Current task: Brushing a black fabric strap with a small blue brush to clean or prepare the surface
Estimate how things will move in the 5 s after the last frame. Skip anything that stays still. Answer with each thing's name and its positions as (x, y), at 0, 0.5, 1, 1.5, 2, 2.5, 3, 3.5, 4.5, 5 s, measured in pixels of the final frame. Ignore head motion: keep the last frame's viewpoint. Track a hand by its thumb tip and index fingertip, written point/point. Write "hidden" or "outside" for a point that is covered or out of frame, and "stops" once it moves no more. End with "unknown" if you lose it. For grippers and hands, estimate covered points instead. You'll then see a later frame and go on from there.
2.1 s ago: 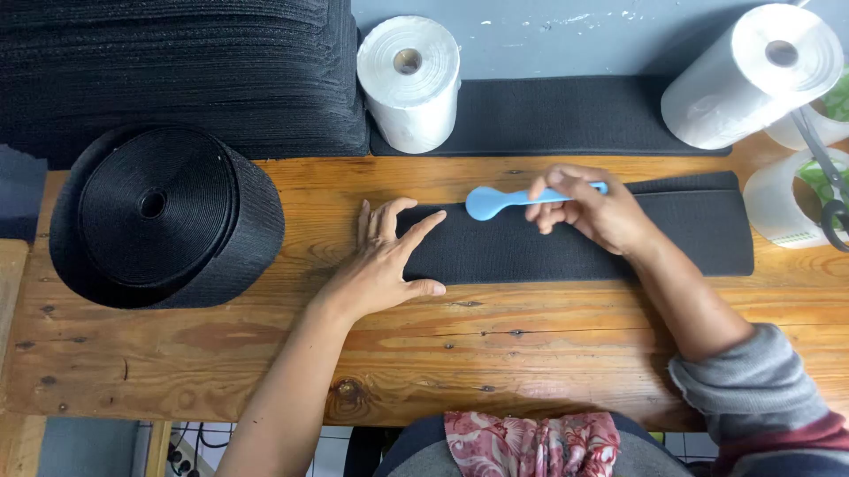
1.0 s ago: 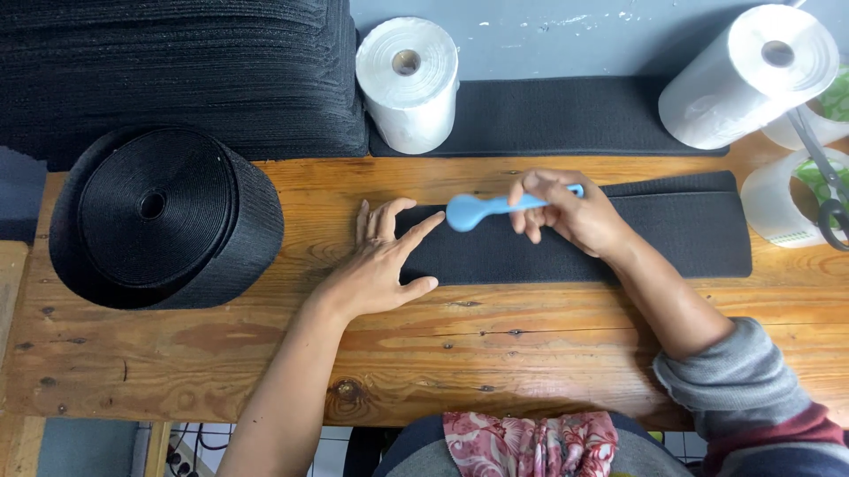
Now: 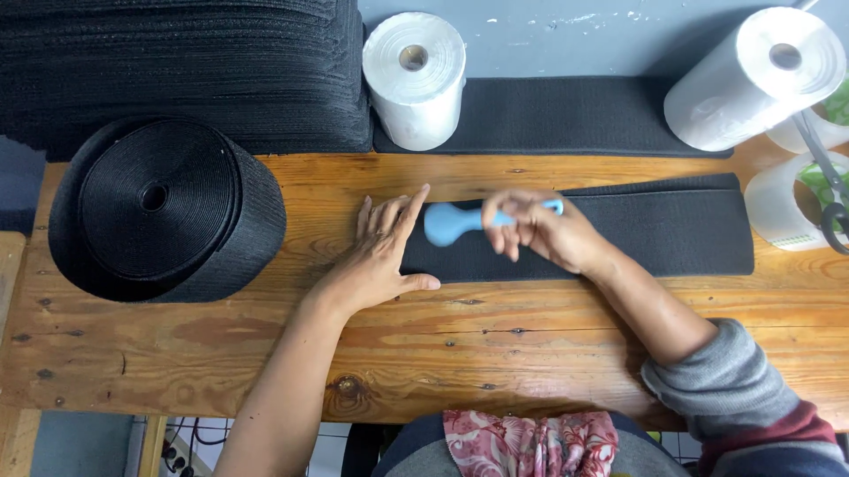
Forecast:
small blue brush: (488, 217) (479, 210) (474, 207) (463, 262) (439, 269) (437, 246) (437, 230) (478, 209) (758, 220) (762, 231)
left hand: (443, 286)/(424, 187) (445, 293)/(420, 183) (384, 256)/(385, 197) (386, 268)/(388, 214) (386, 263)/(386, 205) (391, 273)/(370, 177) (390, 267)/(388, 202) (388, 266)/(391, 207) (372, 263)/(387, 206) (369, 259)/(390, 198)
right hand: (504, 209)/(479, 219) (490, 199)/(468, 207) (481, 199)/(466, 209) (466, 248)/(452, 265) (442, 261)/(428, 275) (443, 232)/(427, 246) (444, 222)/(424, 230) (486, 203)/(466, 211) (719, 187)/(691, 206) (650, 236)/(658, 184)

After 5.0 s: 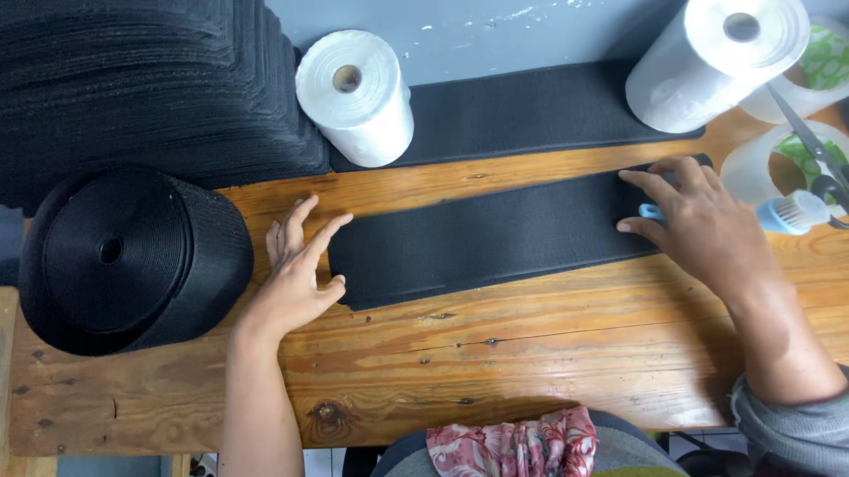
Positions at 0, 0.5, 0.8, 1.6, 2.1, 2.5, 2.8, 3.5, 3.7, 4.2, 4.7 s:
small blue brush: (736, 215) (726, 222) (724, 225) (720, 223) (724, 228) (663, 215) (621, 219) (675, 194) (658, 193) (697, 169) (663, 169)
black fabric strap: (525, 233) (529, 239) (529, 232) (519, 258) (508, 239) (478, 253) (456, 259) (465, 254) (462, 253) (469, 253) (471, 254)
left hand: (338, 281)/(349, 219) (442, 288)/(428, 214) (427, 274)/(425, 211) (406, 269)/(412, 234) (353, 273)/(356, 252) (344, 275)/(352, 214) (529, 305)/(528, 215) (530, 287)/(529, 221) (565, 280)/(550, 206) (572, 275)/(563, 203) (578, 273)/(570, 202)
right hand: (622, 229)/(626, 174) (628, 229)/(628, 176) (628, 231)/(634, 178) (632, 236)/(641, 197) (640, 211)/(630, 198) (591, 206)/(583, 191) (553, 208)/(547, 189) (750, 147)/(665, 185) (716, 140)/(648, 186) (722, 185)/(675, 180) (671, 189)/(638, 191)

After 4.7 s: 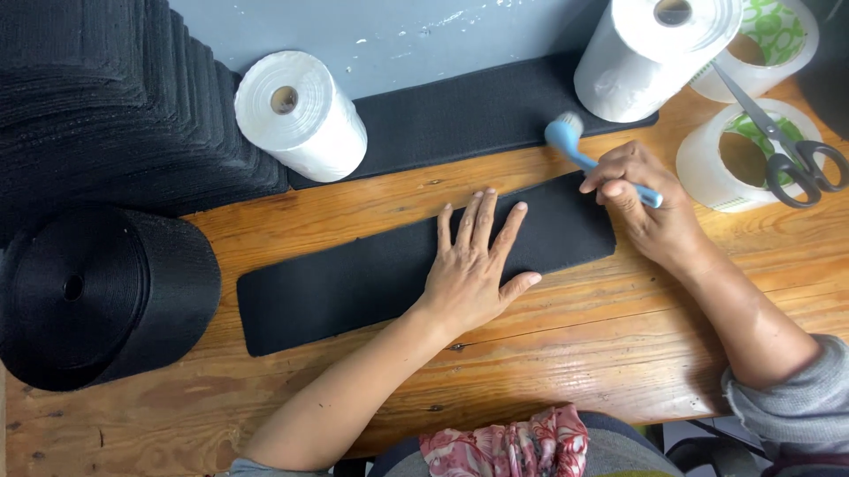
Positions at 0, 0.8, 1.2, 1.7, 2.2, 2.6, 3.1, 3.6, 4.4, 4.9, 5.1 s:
small blue brush: (604, 167) (615, 158) (636, 160) (642, 171) (576, 180) (576, 182) (601, 173) (602, 168) (403, 207) (393, 209) (360, 223)
black fabric strap: (430, 264) (431, 264) (432, 264) (455, 258) (446, 266) (450, 263) (488, 238) (476, 236) stops
left hand: (539, 275)/(522, 205) (544, 275)/(528, 204) (546, 272)/(529, 202) (577, 266)/(560, 196) (522, 287)/(496, 213) (301, 305)/(247, 270) (338, 267)/(314, 212) (323, 262)/(313, 222) stops
right hand: (611, 186)/(584, 190) (626, 180)/(599, 178) (653, 192)/(609, 178) (658, 206)/(633, 198) (588, 192)/(573, 200) (585, 191)/(572, 200) (597, 183)/(586, 192) (600, 176)/(590, 186) (419, 185)/(413, 220) (412, 195)/(399, 218) (371, 213)/(363, 230)

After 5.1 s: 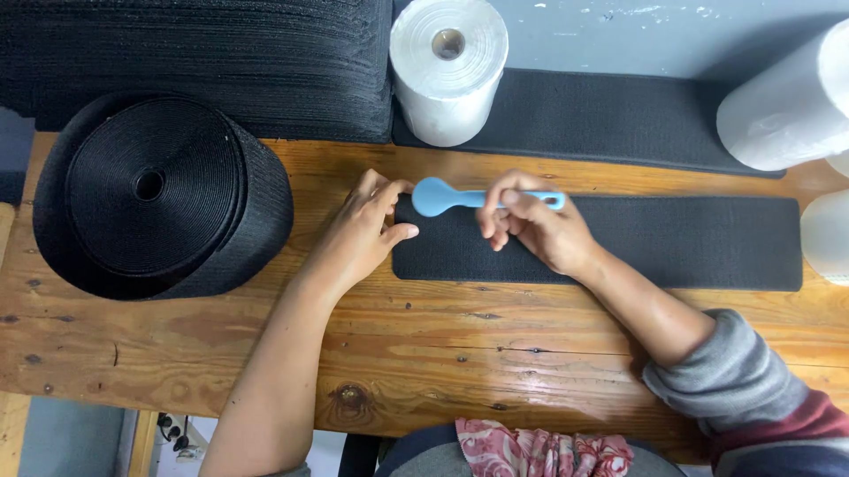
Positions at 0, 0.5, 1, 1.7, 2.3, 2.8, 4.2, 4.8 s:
small blue brush: (486, 199) (470, 205) (461, 222) (455, 227) (457, 247) (469, 214) (474, 256) (473, 220)
left hand: (410, 233)/(410, 188) (407, 270)/(406, 192) (407, 290)/(402, 195) (395, 288)/(404, 193) (396, 287)/(404, 194) (397, 287)/(402, 191) (408, 258)/(406, 195) (409, 259)/(407, 195)
right hand: (505, 193)/(484, 208) (483, 205)/(463, 215) (470, 229)/(451, 234) (464, 238)/(445, 241) (467, 249)/(449, 260) (475, 220)/(458, 226) (486, 256)/(477, 276) (483, 221)/(467, 238)

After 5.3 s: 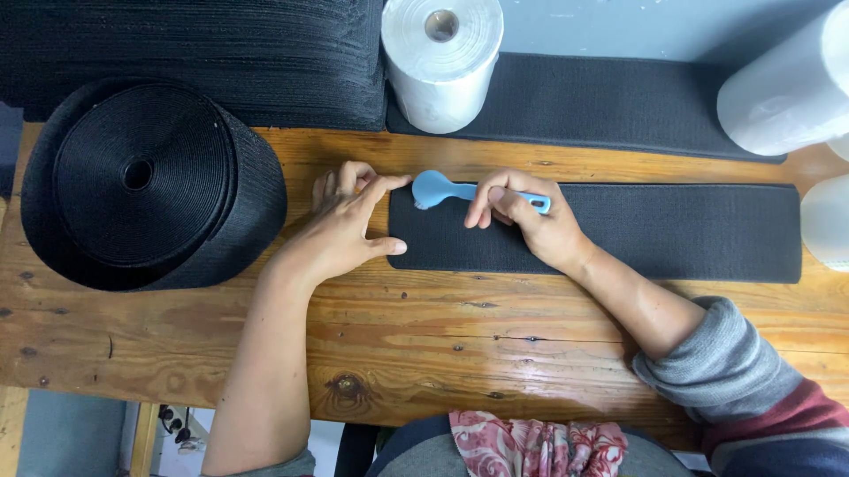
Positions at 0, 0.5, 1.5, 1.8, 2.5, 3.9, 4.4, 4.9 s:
small blue brush: (479, 195) (482, 184) (454, 208) (449, 224) (449, 211) (473, 192) (477, 179) (462, 227)
left hand: (403, 250)/(402, 184) (404, 248)/(401, 183) (402, 250)/(399, 186) (382, 234)/(397, 193) (391, 229)/(396, 181) stops
right hand: (493, 195)/(476, 213) (492, 193)/(475, 206) (460, 211)/(447, 226) (457, 228)/(444, 244) (455, 217)/(440, 230) (485, 190)/(468, 210) (486, 185)/(470, 196) (467, 228)/(455, 244)

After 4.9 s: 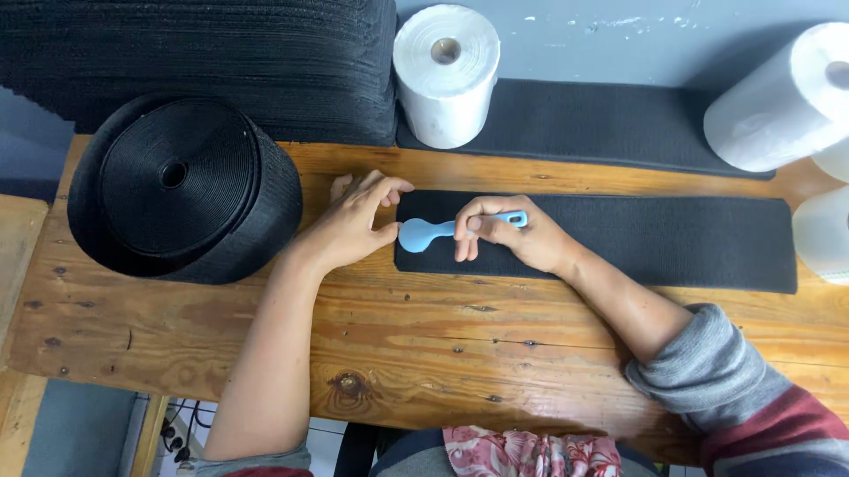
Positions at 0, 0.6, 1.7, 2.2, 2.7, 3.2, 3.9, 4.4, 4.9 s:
small blue brush: (462, 227) (477, 206) (475, 218) (493, 199) (497, 188) (507, 216) (508, 204) (481, 199) (460, 205)
right hand: (466, 227)/(455, 242) (486, 199)/(476, 220) (486, 222)/(471, 232) (505, 190)/(489, 209) (510, 191)/(496, 204) (516, 218)/(504, 231) (516, 206)/(499, 218) (487, 204)/(473, 214) (467, 207)/(455, 220)

